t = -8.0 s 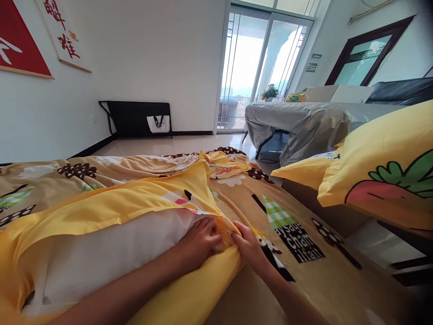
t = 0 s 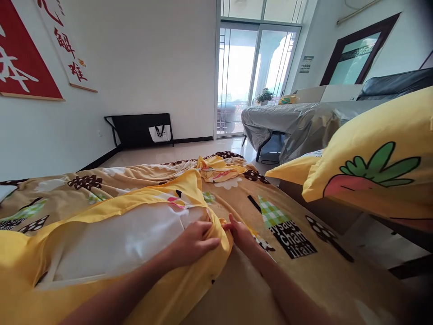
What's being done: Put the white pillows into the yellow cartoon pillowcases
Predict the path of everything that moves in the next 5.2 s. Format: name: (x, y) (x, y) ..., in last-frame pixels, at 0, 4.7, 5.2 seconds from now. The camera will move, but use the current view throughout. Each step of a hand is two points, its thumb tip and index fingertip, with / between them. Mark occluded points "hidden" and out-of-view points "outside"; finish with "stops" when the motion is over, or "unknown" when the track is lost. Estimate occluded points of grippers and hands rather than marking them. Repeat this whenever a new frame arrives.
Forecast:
yellow cartoon pillowcase: (132, 253) (147, 280) (142, 280)
white pillow: (125, 241) (155, 220) (153, 219)
right hand: (225, 219)/(221, 233) (278, 289)/(272, 276) (281, 287)/(280, 292)

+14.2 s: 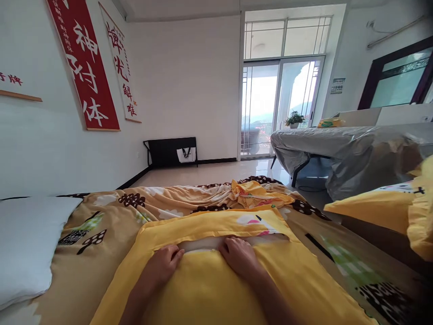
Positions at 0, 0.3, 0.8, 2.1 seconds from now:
left hand: (183, 249)/(183, 262) (162, 247)/(164, 240) (157, 250)/(159, 255) (157, 259)/(159, 259)
right hand: (223, 245)/(224, 252) (221, 244)/(224, 249) (221, 243)/(222, 246) (165, 265)/(165, 269)

